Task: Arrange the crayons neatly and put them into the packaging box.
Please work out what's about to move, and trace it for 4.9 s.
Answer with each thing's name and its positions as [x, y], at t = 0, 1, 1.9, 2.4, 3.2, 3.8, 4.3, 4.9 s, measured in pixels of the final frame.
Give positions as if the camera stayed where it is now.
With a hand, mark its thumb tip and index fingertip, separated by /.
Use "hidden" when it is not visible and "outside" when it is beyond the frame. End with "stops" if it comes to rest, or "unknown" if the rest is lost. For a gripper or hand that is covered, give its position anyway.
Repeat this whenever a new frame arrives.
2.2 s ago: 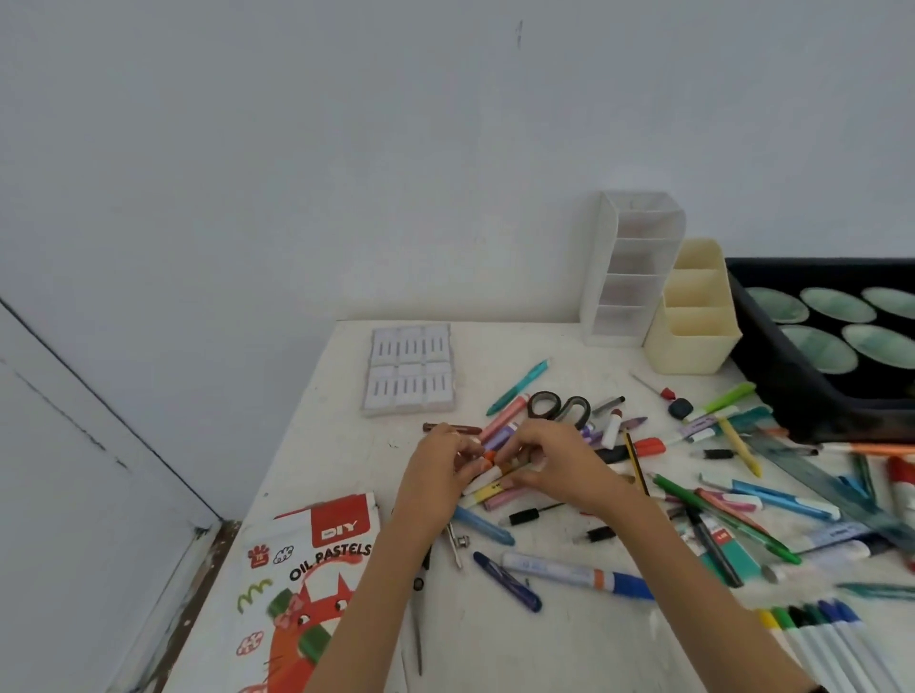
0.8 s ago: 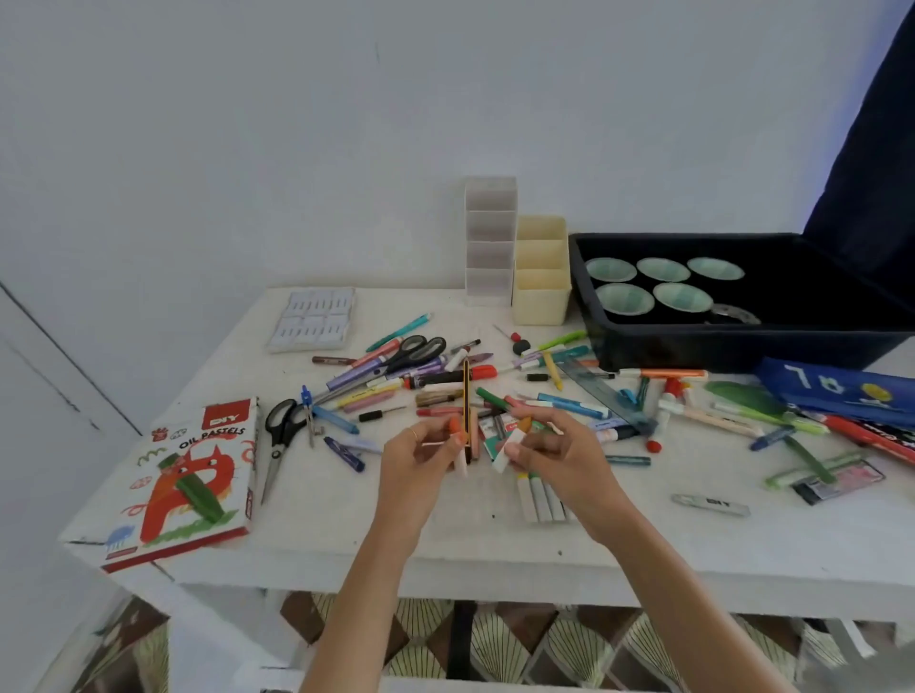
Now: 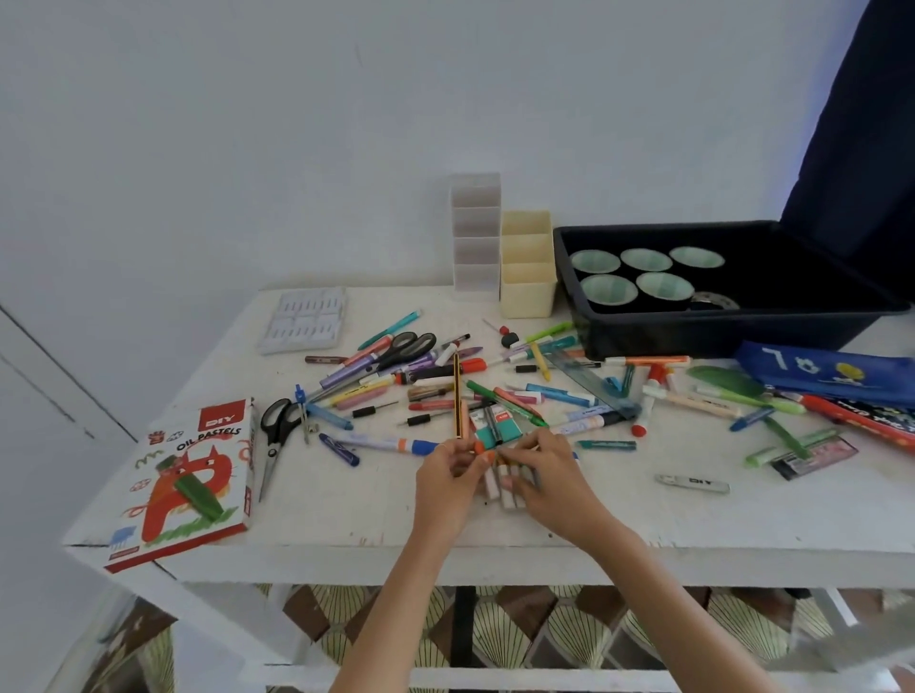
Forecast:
red-orange crayon: [486, 472] [502, 482] [492, 490] hidden hidden hidden [491, 488] [491, 488]
left hand: [487, 453]/[479, 441] [504, 472]/[496, 442] [476, 485]/[472, 444] [473, 486]/[472, 446] [468, 489]/[472, 446] [472, 483]/[475, 451] [478, 403]/[488, 381] [483, 328]/[516, 309]
right hand: [501, 472]/[493, 437] [504, 451]/[495, 437] [487, 465]/[481, 453] [479, 488]/[485, 482] [490, 479]/[493, 481] [482, 472]/[482, 455] [538, 408]/[529, 405] [547, 363]/[536, 357]

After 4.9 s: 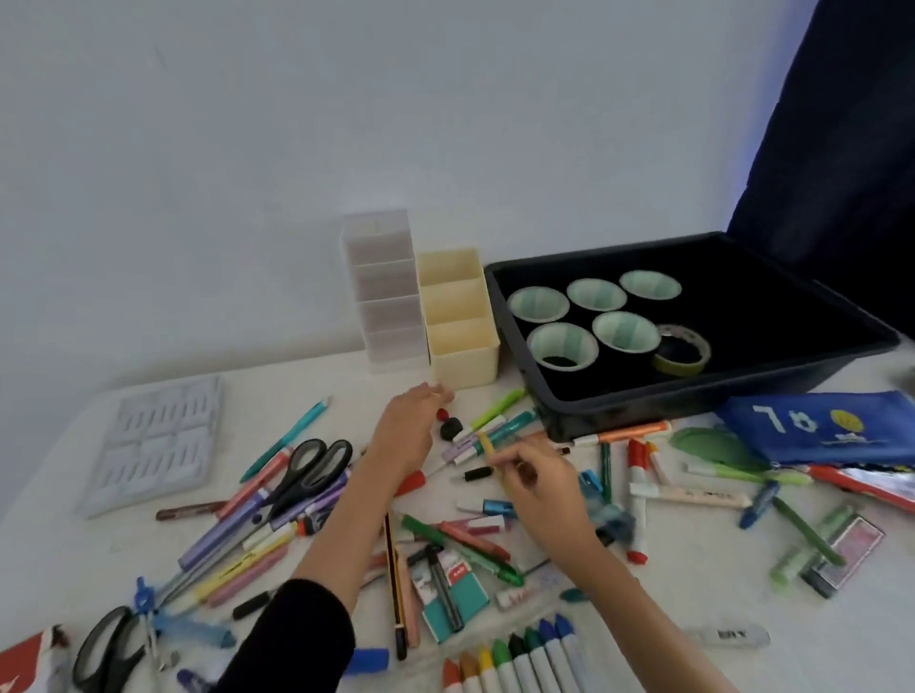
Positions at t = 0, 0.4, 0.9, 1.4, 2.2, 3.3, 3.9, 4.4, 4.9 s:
red crayon: [442, 413] [462, 395] [540, 435] [543, 513] outside outside outside outside outside
orange crayon: [655, 463] [655, 463] [644, 457] [634, 451] [445, 683] outside outside stops
left hand: [413, 419]/[451, 384] [456, 400]/[466, 390] [548, 436]/[543, 419] [550, 504]/[527, 470] [390, 675]/[376, 635] outside/[392, 667] outside/[390, 682] outside/[396, 686] outside/[397, 687]
right hand: [504, 467]/[488, 463] [538, 465]/[518, 461] [666, 458]/[670, 441] [629, 466]/[633, 425] outside/[432, 656] [437, 685]/[422, 646] [408, 675]/[399, 644] outside/[394, 667] outside

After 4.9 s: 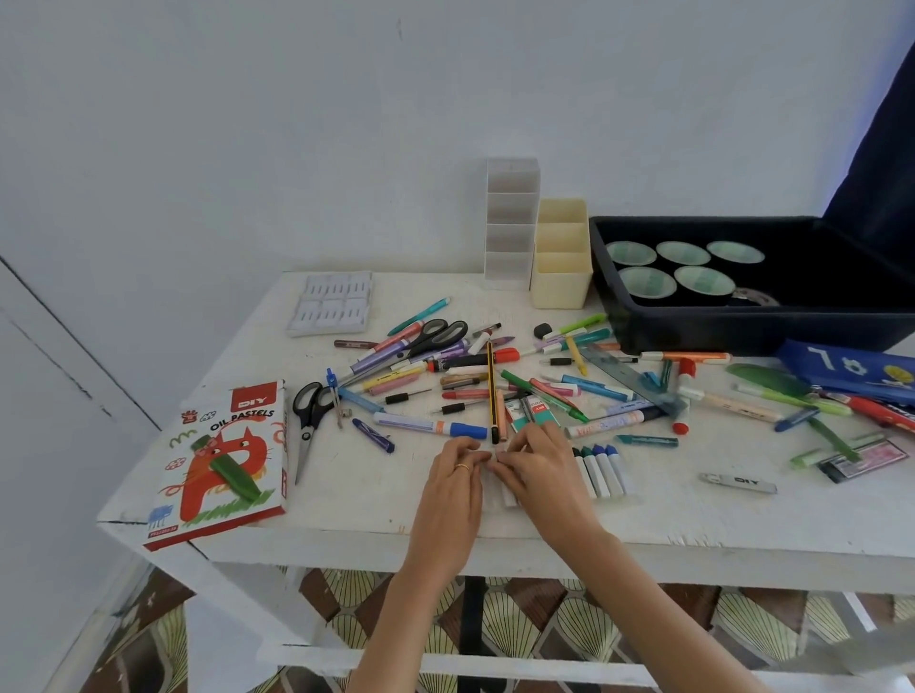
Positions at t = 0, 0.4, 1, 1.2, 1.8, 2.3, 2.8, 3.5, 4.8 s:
white crayon: hidden hidden [458, 371] [463, 384] [480, 434] [495, 475] hidden hidden [497, 470]
cream glue tube: [731, 404] [731, 404] [731, 404] [731, 404] [731, 404] [731, 404] [731, 404] [731, 404] [690, 429]
left hand: [481, 463]/[493, 449] [465, 453]/[486, 442] [423, 413]/[440, 389] [427, 407]/[437, 394] [469, 458]/[475, 447] [481, 461]/[485, 443] [484, 460]/[486, 442] [514, 436]/[522, 425] [649, 409]/[635, 380]
right hand: [493, 469]/[498, 464] [500, 420]/[502, 420] [460, 360]/[457, 359] [456, 366]/[451, 362] [476, 424]/[478, 407] [493, 459]/[495, 444] [499, 467]/[495, 463] [591, 458]/[578, 436] [741, 428]/[727, 411]

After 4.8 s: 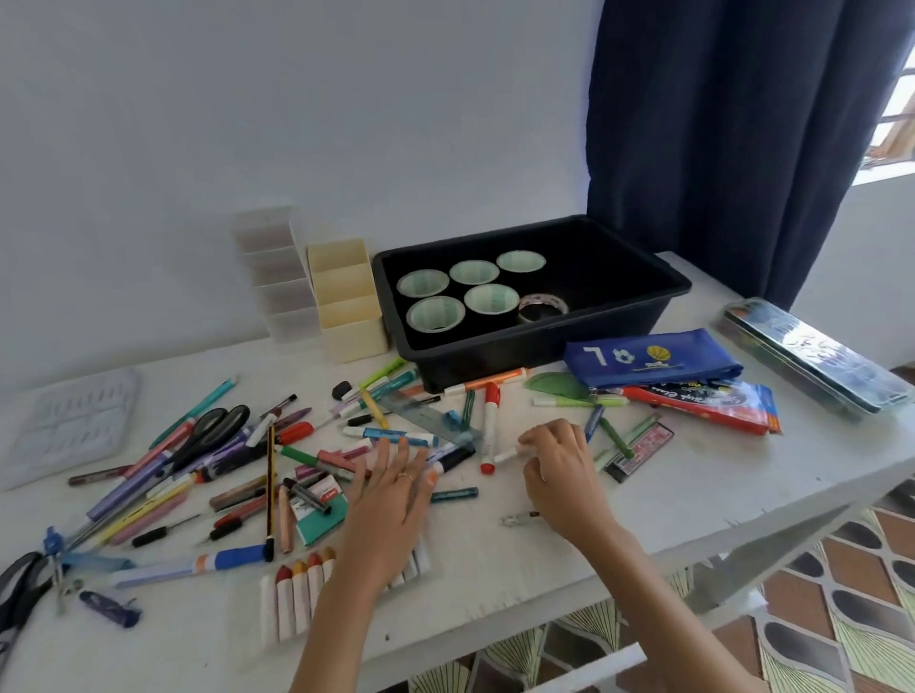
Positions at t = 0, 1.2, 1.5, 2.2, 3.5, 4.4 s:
red and blue crayon box: [708, 404] [699, 341] [696, 338] [710, 381] stops
blue pencil pouch: [650, 357] [657, 327] [654, 322] [648, 355] stops
yellow and black pencil: [270, 489] [270, 489] [270, 489] [270, 489] [245, 482] [248, 522]
cream glue tube: [508, 454] [550, 440] stops
left hand: [433, 468]/[425, 433] [583, 459]/[583, 416] [586, 459]/[578, 413] [565, 467]/[543, 420] [246, 543]/[231, 519] [166, 540]/[182, 495]
right hand: [534, 453]/[522, 436] [714, 379]/[663, 338] [711, 366]/[669, 333] [575, 447]/[568, 425] [294, 499]/[280, 470] [306, 525]/[309, 494]

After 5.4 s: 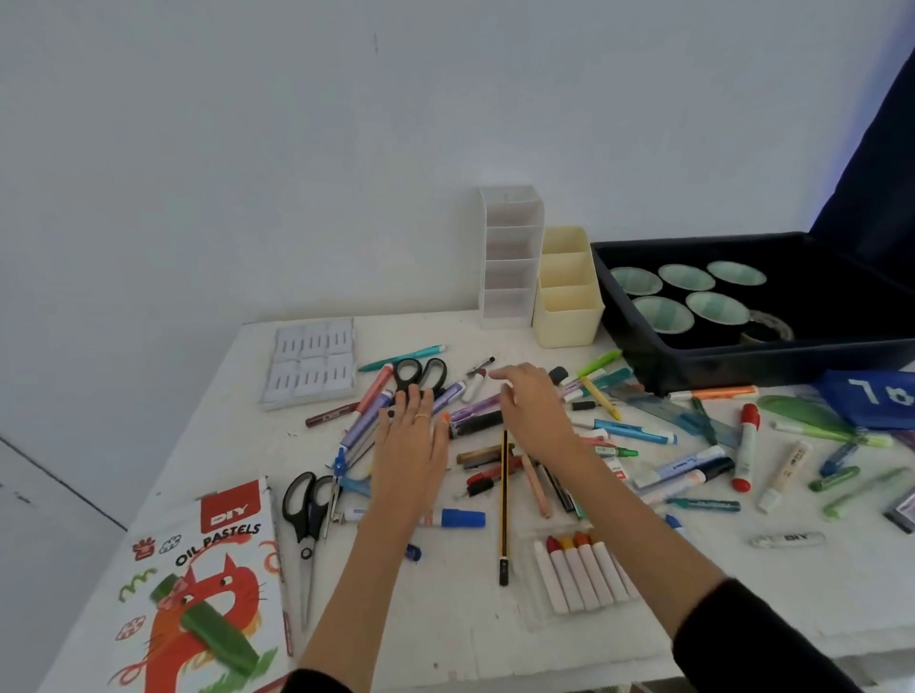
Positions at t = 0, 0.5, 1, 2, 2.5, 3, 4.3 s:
brown crayon: [473, 386] [483, 365] [542, 494] hidden hidden hidden hidden
left hand: [442, 411]/[426, 379] [433, 430]/[428, 399] [528, 525]/[539, 498] [565, 619]/[526, 511] [693, 471]/[701, 454] outside outside
right hand: [505, 385]/[490, 370] [478, 368]/[482, 352] [535, 483]/[537, 457] [537, 563]/[521, 564] [703, 486]/[685, 470] outside outside

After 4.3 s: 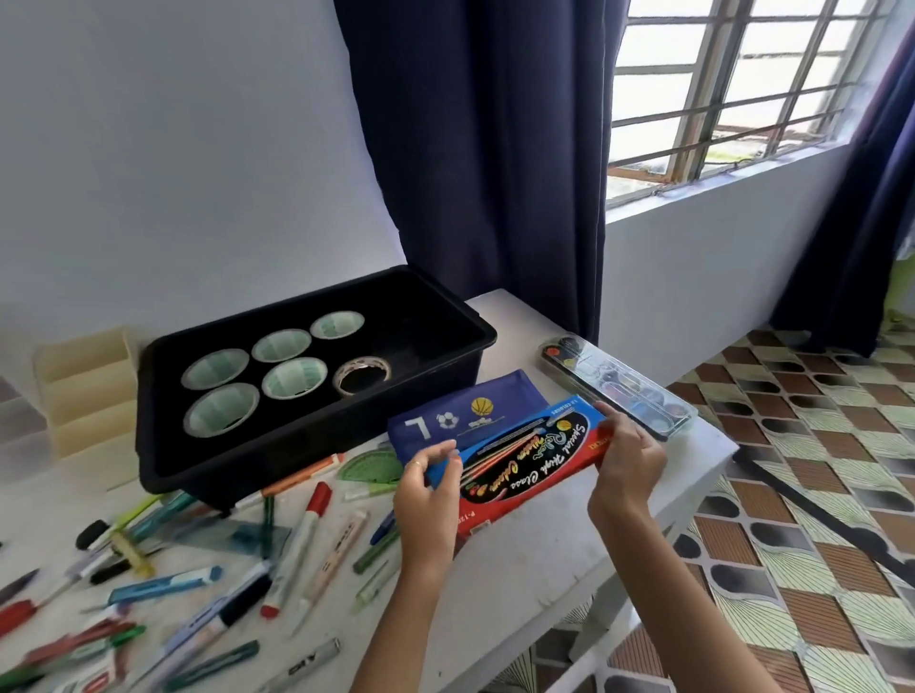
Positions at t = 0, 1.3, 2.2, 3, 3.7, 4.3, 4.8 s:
red and blue crayon box: [522, 464] outside outside outside outside outside outside
left hand: [453, 452]/[455, 444] outside outside outside outside outside outside
right hand: [608, 418]/[591, 408] outside outside outside outside outside outside

